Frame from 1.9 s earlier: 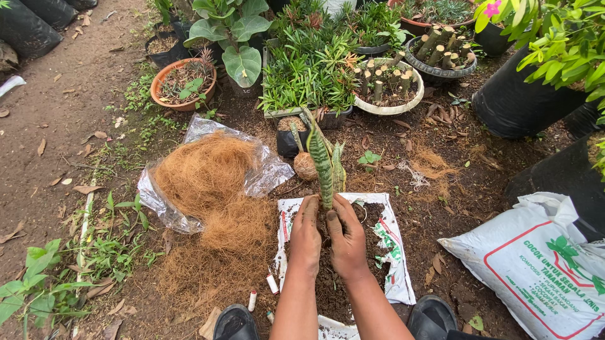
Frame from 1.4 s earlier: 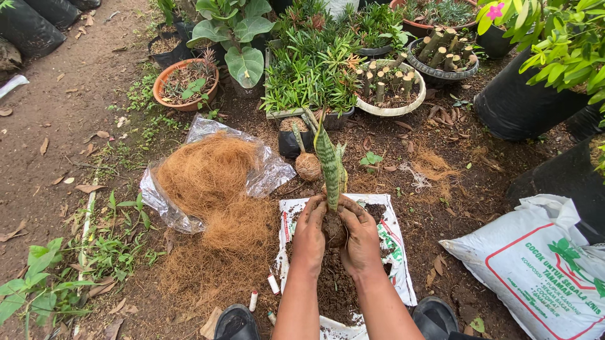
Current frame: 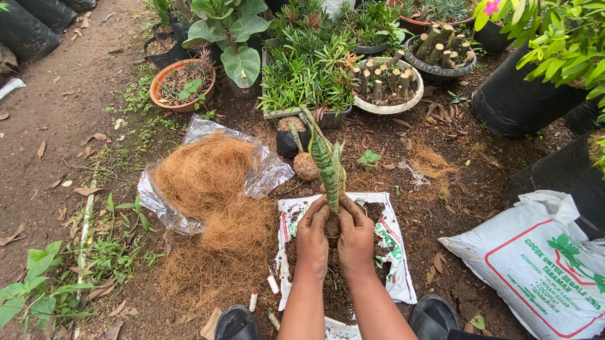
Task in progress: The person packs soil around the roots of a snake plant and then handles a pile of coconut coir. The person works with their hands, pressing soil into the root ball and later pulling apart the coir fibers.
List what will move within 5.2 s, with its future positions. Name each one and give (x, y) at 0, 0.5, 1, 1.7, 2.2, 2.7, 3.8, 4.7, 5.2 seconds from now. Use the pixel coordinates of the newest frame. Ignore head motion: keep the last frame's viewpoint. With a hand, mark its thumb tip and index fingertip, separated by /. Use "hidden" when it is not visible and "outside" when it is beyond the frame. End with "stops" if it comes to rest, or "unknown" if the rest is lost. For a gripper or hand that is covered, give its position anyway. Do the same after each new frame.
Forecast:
snake plant with soil root ball: (333, 215) (323, 222) (330, 217) (323, 218) (319, 225) (315, 223) (321, 216) (326, 203) (302, 207)
left hand: (324, 207)/(330, 197) (312, 208)/(320, 207) (311, 206)/(312, 191) (307, 208)/(317, 203) (306, 213)/(317, 214) (295, 211)/(296, 207) (308, 210)/(319, 192) (331, 207)/(317, 196) (321, 211)/(303, 197)
right hand: (341, 207)/(333, 191) (331, 208)/(321, 195) (344, 207)/(330, 197) (341, 211)/(327, 193) (327, 213)/(318, 203) (331, 215)/(314, 196) (333, 211)/(332, 200) (344, 204)/(342, 193) (338, 209)/(340, 204)

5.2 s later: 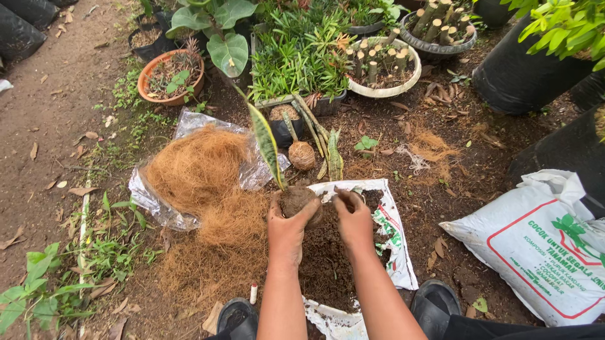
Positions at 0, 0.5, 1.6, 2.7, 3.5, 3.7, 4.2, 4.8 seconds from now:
snake plant with soil root ball: (296, 198) (291, 206) (289, 205) (311, 201) (317, 194) (321, 198) (325, 205) (324, 207)
left hand: (316, 202)/(297, 188) (311, 208)/(295, 196) (304, 205)/(290, 198) (290, 195)/(309, 188) (321, 203)/(320, 185) (323, 204)/(320, 188) (318, 208)/(321, 194) (313, 196)/(307, 175)
right hand: (335, 198)/(336, 193) (302, 275)/(299, 247) (319, 256)/(323, 252) (323, 201)/(317, 181) (336, 188)/(326, 178) (347, 192)/(327, 182) (335, 196)/(321, 181) (330, 193)/(318, 188)

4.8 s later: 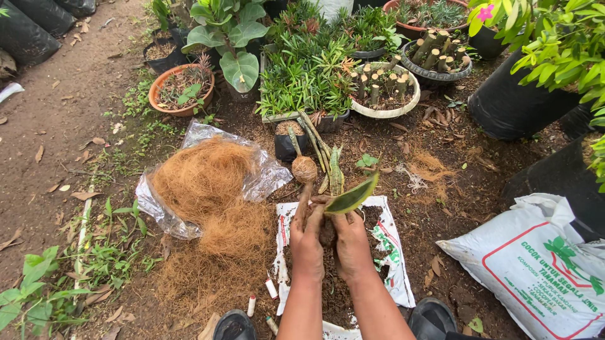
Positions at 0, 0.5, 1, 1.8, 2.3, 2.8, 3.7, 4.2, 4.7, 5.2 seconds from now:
snake plant with soil root ball: (328, 220) (326, 211) (318, 219) (323, 207) (323, 212) (325, 227) (327, 218) (329, 214) (301, 226) (294, 228)
left hand: (318, 209)/(312, 189) (302, 204)/(310, 197) (306, 214)/(310, 203) (311, 206)/(312, 196) (296, 204)/(314, 199) (309, 209)/(313, 203) (313, 209)/(321, 208) (315, 207)/(324, 202) (277, 214)/(282, 213) (269, 219)/(274, 225)
right hand: (334, 207)/(322, 202) (344, 207)/(330, 196) (330, 210)/(318, 205) (327, 212)/(324, 199) (316, 216)/(326, 199) (341, 212)/(333, 205) (341, 213)/(331, 210) (338, 212)/(332, 206) (336, 230)/(339, 226) (318, 271)/(323, 267)

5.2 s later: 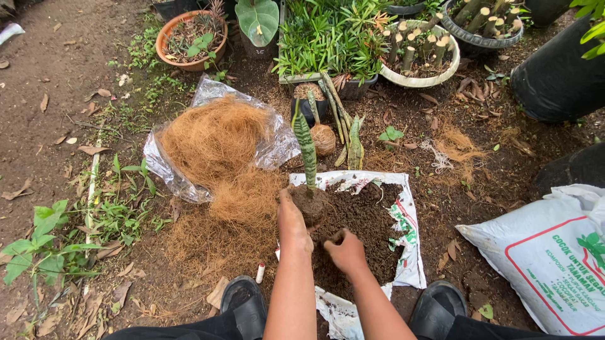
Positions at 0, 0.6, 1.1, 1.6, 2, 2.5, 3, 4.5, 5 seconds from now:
snake plant with soil root ball: (309, 200) (319, 193) (327, 192) (334, 183) (346, 185) (349, 188) (340, 186) (333, 189) (349, 195)
left hand: (283, 190)/(287, 196) (298, 186)/(310, 184) (300, 182)/(312, 177) (338, 186)/(322, 172) (337, 187)/(344, 173) (332, 187)/(336, 173) (336, 190)/(327, 170) (306, 173)/(312, 165) (324, 177)/(339, 171)
right hand: (328, 245)/(333, 241) (353, 219)/(355, 217) (353, 205)/(348, 200) (367, 192)/(361, 180) (354, 189)/(350, 171) (370, 175)/(348, 177) (357, 193)/(347, 171) (358, 180)/(366, 157) (361, 186)/(351, 167)

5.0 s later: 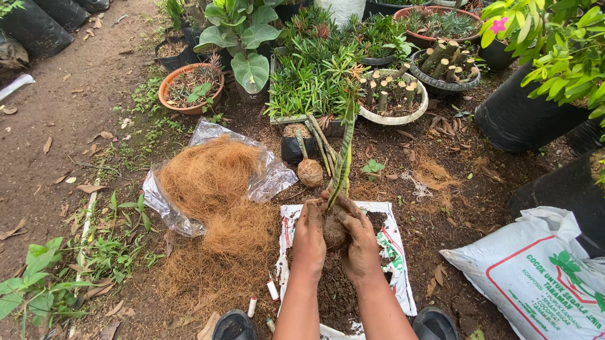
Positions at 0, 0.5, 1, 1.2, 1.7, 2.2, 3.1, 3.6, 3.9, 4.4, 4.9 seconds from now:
snake plant with soil root ball: (334, 222) (342, 222) (337, 208) (340, 209) (335, 206) (331, 212) (333, 230) (334, 227) (361, 229) (331, 219) (346, 212)
left hand: (310, 206)/(325, 201) (320, 210)/(324, 204) (355, 240)/(331, 195) (359, 233)/(338, 189) (315, 203)/(322, 191) (318, 205)/(321, 197) (310, 207)/(323, 204) (314, 212)/(317, 212) (343, 214)/(351, 209) (324, 215)/(325, 212) (324, 213)/(350, 208)
right hand: (342, 212)/(334, 197) (364, 212)/(347, 210) (357, 208)/(343, 195) (358, 211)/(346, 195) (341, 227)/(341, 192) (354, 198)/(332, 193) (345, 208)/(324, 201) (340, 213)/(335, 215) (377, 199)/(370, 196) (348, 207)/(327, 199) (355, 212)/(352, 195)

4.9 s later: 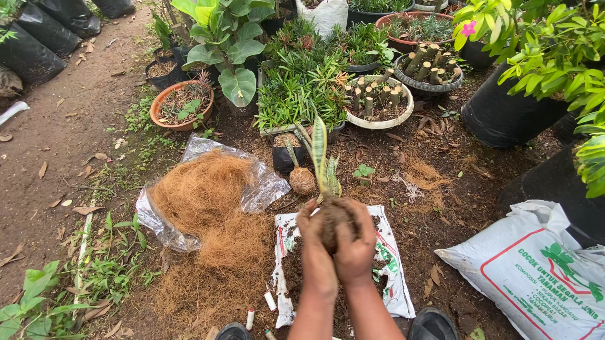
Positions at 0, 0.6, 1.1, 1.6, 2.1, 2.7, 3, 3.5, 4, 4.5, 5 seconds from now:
snake plant with soil root ball: (333, 218) (325, 228) (319, 233) (313, 227) (314, 223) (314, 219) (318, 226) (325, 227) (336, 219) (336, 213) (302, 223)
left hand: (312, 221)/(337, 214) (325, 231)/(327, 220) (303, 232)/(311, 222) (299, 222)/(305, 209) (301, 232)/(294, 207) (288, 214)/(304, 201) (290, 220)/(302, 207) (295, 220)/(308, 208) (324, 211)/(313, 199) (354, 225)/(339, 206) (325, 227)/(311, 220)
right hand: (341, 217)/(338, 201) (345, 217)/(329, 211) (337, 223)/(321, 217) (333, 227)/(316, 193) (350, 205)/(329, 192) (333, 211)/(333, 187) (349, 213)/(335, 202) (346, 210)/(331, 202) (358, 206)/(340, 200) (376, 197)/(340, 199) (342, 255)/(338, 249)

